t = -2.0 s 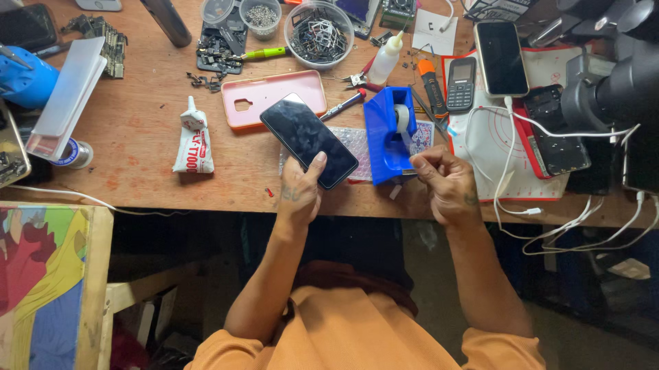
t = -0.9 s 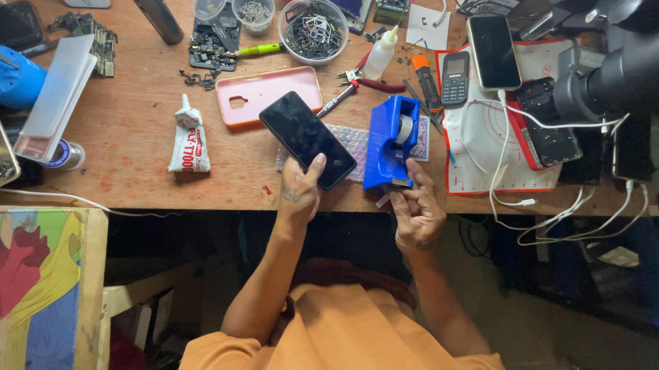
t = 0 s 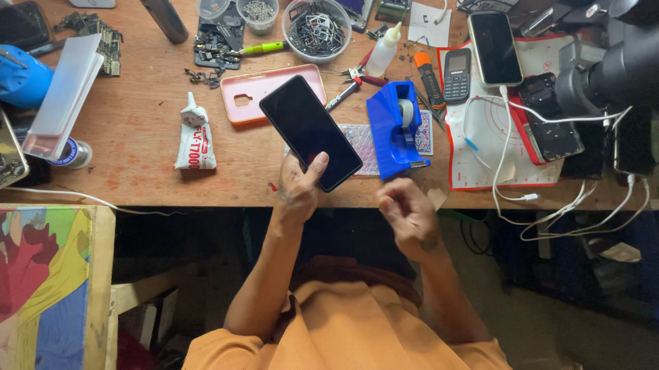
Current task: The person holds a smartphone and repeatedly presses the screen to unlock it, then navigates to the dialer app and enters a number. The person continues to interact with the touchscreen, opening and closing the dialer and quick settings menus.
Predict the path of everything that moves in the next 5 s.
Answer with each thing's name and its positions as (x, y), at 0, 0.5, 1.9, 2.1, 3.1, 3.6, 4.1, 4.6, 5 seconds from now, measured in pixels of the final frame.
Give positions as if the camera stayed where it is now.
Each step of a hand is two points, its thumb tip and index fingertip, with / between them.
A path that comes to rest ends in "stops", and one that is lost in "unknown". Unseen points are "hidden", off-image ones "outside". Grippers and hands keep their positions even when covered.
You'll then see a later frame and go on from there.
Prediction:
black smartphone: (310, 133) (307, 127) (300, 128) (292, 126) (316, 145) (307, 136) (305, 133) (311, 139) (317, 138)
left hand: (327, 153)/(328, 134) (324, 148)/(327, 130) (315, 151)/(317, 127) (306, 143)/(308, 127) (320, 154)/(330, 139) (313, 150)/(319, 135) (315, 149)/(314, 132) (318, 154)/(317, 133) (323, 154)/(323, 133)
right hand: (383, 199)/(382, 198) (356, 169)/(356, 175) (345, 167)/(345, 160) (345, 167)/(340, 152) (352, 166)/(359, 150) (352, 160)/(353, 146) (430, 156)/(431, 149) (435, 163)/(435, 163) (421, 180)/(420, 180)

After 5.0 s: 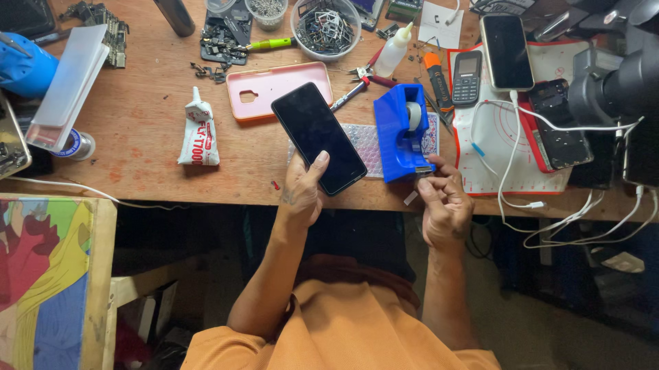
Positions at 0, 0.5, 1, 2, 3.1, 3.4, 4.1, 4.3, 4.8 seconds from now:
black smartphone: (319, 139) (314, 132) (305, 128) (300, 127) (284, 129) (295, 137) (286, 130) (293, 129) (313, 145)
left hand: (325, 155)/(325, 134) (323, 150)/(322, 130) (318, 149)/(317, 130) (309, 148)/(313, 132) (292, 147)/(295, 128) (298, 150)/(307, 136) (297, 146)/(303, 135) (309, 157)/(307, 140) (257, 145)/(266, 133)
right hand: (423, 182)/(422, 182) (386, 197)/(385, 203) (344, 179)/(344, 185) (336, 181)/(335, 175) (322, 186)/(326, 170) (326, 183)/(336, 169) (347, 176)/(336, 161) (339, 164)/(339, 151) (353, 158)/(359, 143)

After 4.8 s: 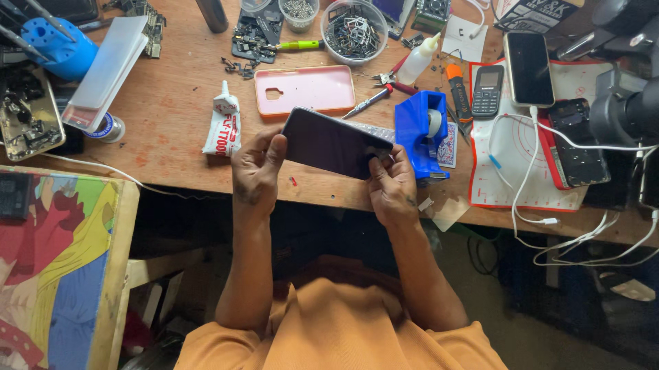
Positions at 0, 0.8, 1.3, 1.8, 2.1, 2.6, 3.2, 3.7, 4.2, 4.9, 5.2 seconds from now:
black smartphone: (336, 144) (338, 155) (344, 128) (337, 140) (332, 135) (343, 127) (343, 130) (340, 129) (339, 128) (332, 124) (332, 125)
left hand: (283, 140)/(291, 129) (299, 153)/(297, 146) (307, 154)/(300, 150) (344, 173)/(345, 153) (343, 163)/(341, 146) (359, 153)/(352, 135) (358, 158)/(353, 140) (357, 157)/(350, 139) stops
right hand: (373, 160)/(380, 146) (380, 147)/(387, 131) (342, 151)/(348, 130) (347, 157)/(350, 117) (404, 162)/(455, 139) (415, 172)/(452, 144) (464, 158)/(458, 155) (458, 183)/(452, 185) (463, 180)/(460, 176) (377, 170)/(375, 176) (374, 169)/(374, 175)

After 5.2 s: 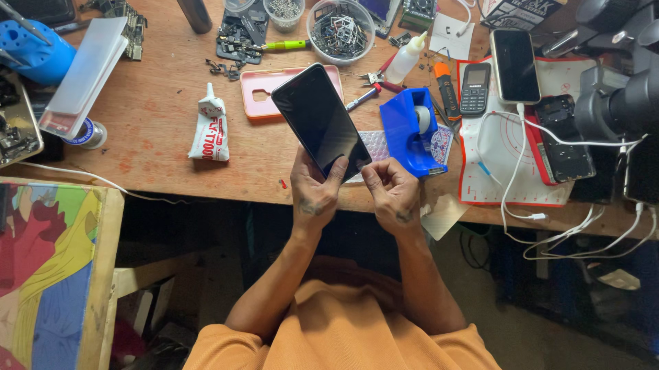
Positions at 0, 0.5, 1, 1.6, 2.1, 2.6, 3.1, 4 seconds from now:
black smartphone: (321, 124) (319, 124) (316, 122) (312, 130) (330, 142) (338, 147) (330, 140) (333, 143)
left hand: (348, 158)/(335, 141) (344, 159)/(332, 145) (343, 159)/(331, 144) (336, 160)/(331, 147) (342, 167)/(341, 154) (347, 174)/(349, 161) (339, 168)/(335, 147) (339, 169)/(339, 151)
right hand: (365, 168)/(365, 173) (363, 166)/(366, 174) (363, 169)/(367, 162) (362, 176)/(363, 164) (369, 179)/(375, 161) (369, 170)/(376, 167) (450, 165)/(455, 158) (439, 177)/(437, 176)

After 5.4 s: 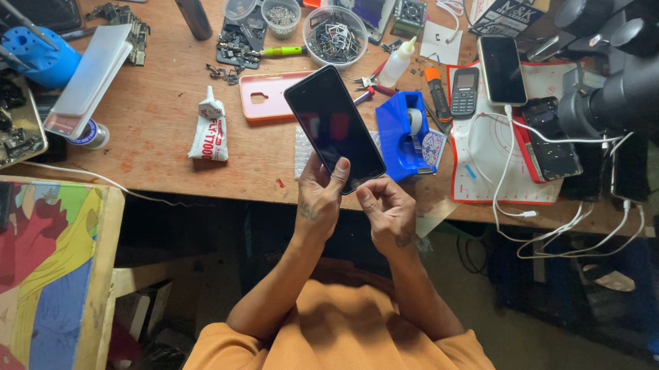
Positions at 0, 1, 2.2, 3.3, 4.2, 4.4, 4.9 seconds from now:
black smartphone: (335, 129) (326, 127) (326, 133) (325, 131) (330, 134) (340, 141) (380, 157)
left hand: (345, 161)/(342, 143) (349, 164)/(343, 150) (339, 157)/(339, 160) (339, 159)/(335, 143) (353, 168)/(340, 143) (359, 172)/(350, 148) (392, 185)/(385, 160)
right hand: (360, 189)/(360, 194) (350, 182)/(360, 183) (358, 191)/(359, 178) (358, 186)/(360, 176) (411, 188)/(443, 166) (430, 177)/(431, 163) (443, 181)/(443, 180)

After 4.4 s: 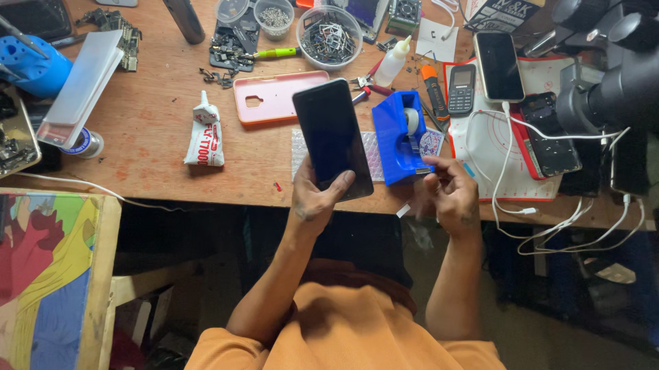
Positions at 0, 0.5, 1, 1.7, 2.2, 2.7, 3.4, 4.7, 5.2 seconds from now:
black smartphone: (333, 141) (373, 156) (359, 152) (354, 151) (350, 148) (342, 143) (329, 145) (324, 148) (316, 141)
left hand: (352, 172)/(343, 147) (386, 184)/(379, 158) (367, 180)/(361, 153) (361, 179)/(357, 149) (354, 178)/(351, 149) (345, 175)/(341, 143) (327, 168)/(328, 145) (332, 168)/(332, 158) (272, 175)/(310, 149)
right hand: (424, 175)/(425, 161) (437, 178)/(437, 178) (431, 182)/(429, 181) (442, 187)/(441, 186) (377, 203)/(383, 205) (359, 190)/(370, 192) (353, 195)/(356, 194) (349, 182)/(345, 176) (362, 156)/(354, 147)

